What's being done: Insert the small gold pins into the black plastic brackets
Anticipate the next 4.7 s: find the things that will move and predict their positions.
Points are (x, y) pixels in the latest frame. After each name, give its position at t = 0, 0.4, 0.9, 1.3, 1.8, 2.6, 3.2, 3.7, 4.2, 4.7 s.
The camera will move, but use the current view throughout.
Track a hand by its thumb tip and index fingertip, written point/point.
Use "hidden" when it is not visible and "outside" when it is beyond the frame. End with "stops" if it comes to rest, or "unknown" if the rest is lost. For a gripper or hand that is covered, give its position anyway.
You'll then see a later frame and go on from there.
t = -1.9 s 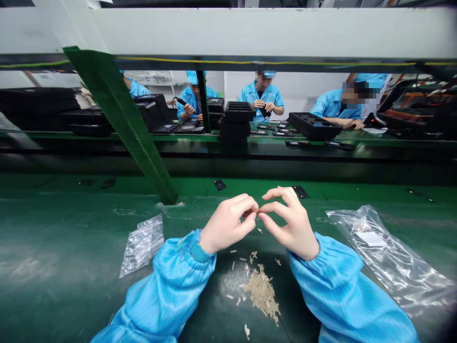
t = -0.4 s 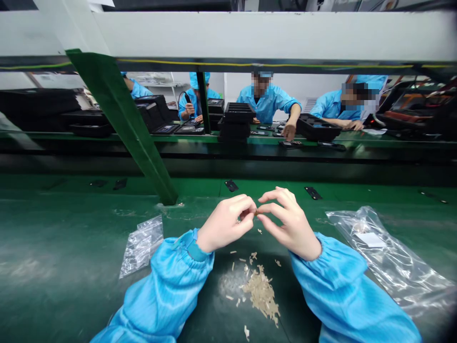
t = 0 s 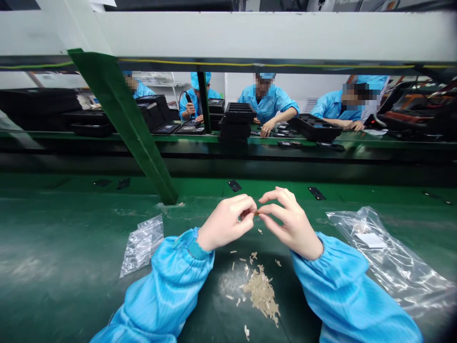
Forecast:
small gold pin: (256, 212) (252, 208) (257, 217) hidden hidden (266, 199) (270, 208) stops
black plastic bracket: (234, 185) (234, 185) (234, 185) (234, 185) (243, 181) (250, 179) (254, 193) stops
left hand: (250, 215)/(251, 220) (249, 211)/(246, 212) (257, 220)/(254, 220) (245, 201)/(245, 202) (238, 194)/(237, 196) (252, 200)/(254, 202) (257, 216)/(257, 223) (255, 213)/(255, 224) (255, 214)/(257, 223) (256, 215)/(259, 222)
right hand: (263, 212)/(260, 215) (269, 217)/(268, 224) (266, 217)/(260, 222) (257, 191)/(256, 188) (243, 181)/(243, 175) (271, 200)/(271, 200) (273, 210)/(277, 214) stops

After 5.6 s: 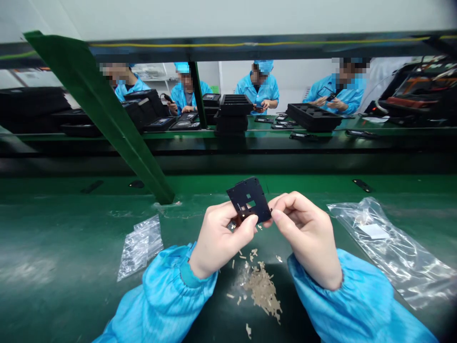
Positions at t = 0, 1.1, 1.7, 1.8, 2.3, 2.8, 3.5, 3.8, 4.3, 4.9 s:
black plastic bracket: (249, 201) (248, 209) (255, 206) (255, 207) (256, 207) (254, 207) (252, 211) (253, 211) (252, 204) (252, 205)
left hand: (253, 217)/(257, 225) (249, 217)/(254, 223) (256, 216)/(253, 224) (257, 216)/(255, 224) (261, 213)/(265, 223) (264, 215)/(264, 225) (264, 217)/(264, 233) (264, 215)/(264, 230) (261, 220)/(263, 226) (262, 221)/(264, 226)
right hand: (272, 210)/(276, 219) (267, 224)/(273, 232) (268, 222)/(271, 228) (268, 222)/(272, 230) (274, 223)/(277, 232) (276, 220)/(275, 228) (278, 223)/(268, 221) (274, 227)/(267, 217) (281, 222)/(283, 240) (272, 221)/(283, 238)

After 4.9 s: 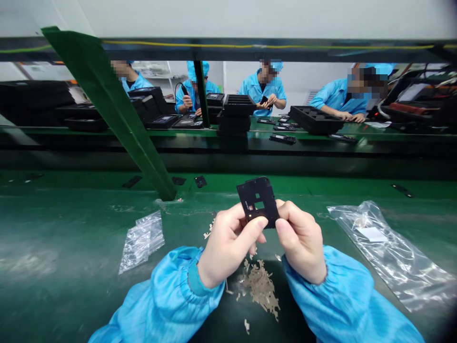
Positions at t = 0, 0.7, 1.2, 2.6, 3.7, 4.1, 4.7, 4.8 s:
black plastic bracket: (258, 202) (266, 173) (272, 185) (297, 191) stops
left hand: (265, 218)/(267, 224) (247, 189)/(243, 177) (238, 218)/(239, 216) (239, 212)/(241, 210) (235, 206)/(240, 209) (246, 213)/(240, 212) (235, 215)/(240, 213) (236, 215)/(239, 214)
right hand: (275, 219)/(285, 236) (278, 185)/(279, 194) (273, 196)/(273, 195) (251, 240)/(251, 227) (246, 213)/(243, 215) (243, 212)/(245, 219) stops

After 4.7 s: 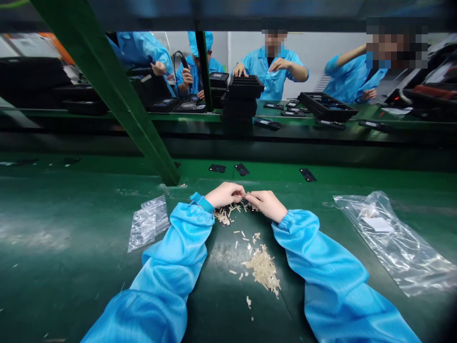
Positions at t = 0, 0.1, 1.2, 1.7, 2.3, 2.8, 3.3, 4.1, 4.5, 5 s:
left hand: (240, 201)/(244, 200) (240, 201)/(243, 200) (222, 221)/(226, 199) (231, 203)/(235, 207) (229, 209)/(231, 207) (225, 203)/(225, 201) (249, 196)/(249, 197) (252, 190)/(253, 192) (250, 191)/(252, 193) (252, 196)/(253, 199)
right hand: (246, 197)/(250, 208) (247, 198)/(249, 208) (254, 205)/(249, 204) (268, 222)/(267, 227) (252, 224)/(253, 219) (254, 209)/(252, 211) (251, 194)/(257, 195) (257, 190)/(255, 193) (266, 189)/(263, 195) (262, 195)/(261, 200)

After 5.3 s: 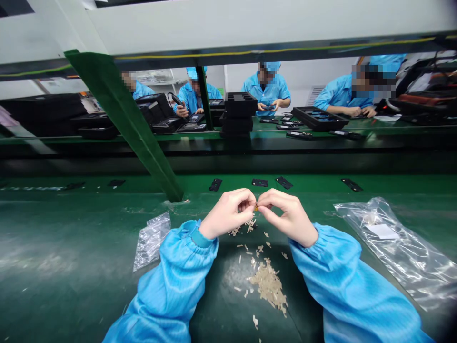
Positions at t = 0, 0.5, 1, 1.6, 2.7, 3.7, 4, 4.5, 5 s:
small gold pin: (256, 207) (254, 205) hidden hidden (272, 200) (270, 205) (272, 204) stops
black plastic bracket: (260, 182) (260, 182) (260, 182) (271, 180) (249, 182) (245, 187) (245, 187) (247, 186) (252, 185)
left hand: (249, 209)/(251, 212) (254, 208)/(251, 207) (252, 199)/(251, 201) (247, 196)/(248, 198) (260, 201)/(261, 208) (258, 207)/(254, 226) (259, 208)/(258, 222) (261, 210)/(262, 225) (261, 209)/(258, 229)
right hand: (262, 206)/(261, 213) (263, 214)/(263, 219) (275, 185)/(272, 185) (274, 177)/(275, 169) (275, 201)/(278, 206) (273, 206)/(274, 212) (273, 203)/(275, 210) (274, 203)/(276, 210) (277, 203)/(279, 211)

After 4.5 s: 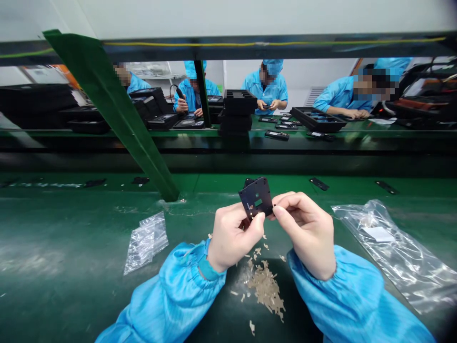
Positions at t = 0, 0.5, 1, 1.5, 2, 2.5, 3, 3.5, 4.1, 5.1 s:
black plastic bracket: (256, 198) (257, 197) (260, 200) (258, 209) (262, 212) (267, 208) (269, 206) (265, 207) (266, 210) (259, 226)
left hand: (262, 214)/(261, 230) (261, 213)/(258, 234) (261, 215)/(260, 233) (258, 222)/(253, 235) (259, 226)/(265, 239) (264, 223)/(262, 234) (270, 216)/(269, 234) (270, 217)/(274, 245) (268, 228)/(269, 244) (268, 230)/(272, 245)
right hand: (275, 207)/(278, 215) (278, 207)/(280, 216) (277, 212)/(281, 221) (273, 225)/(282, 234) (276, 226)/(277, 232) (280, 230)/(283, 240) (287, 220)/(286, 230) (288, 220)/(278, 220) (303, 232)/(283, 242) (281, 242)/(287, 257)

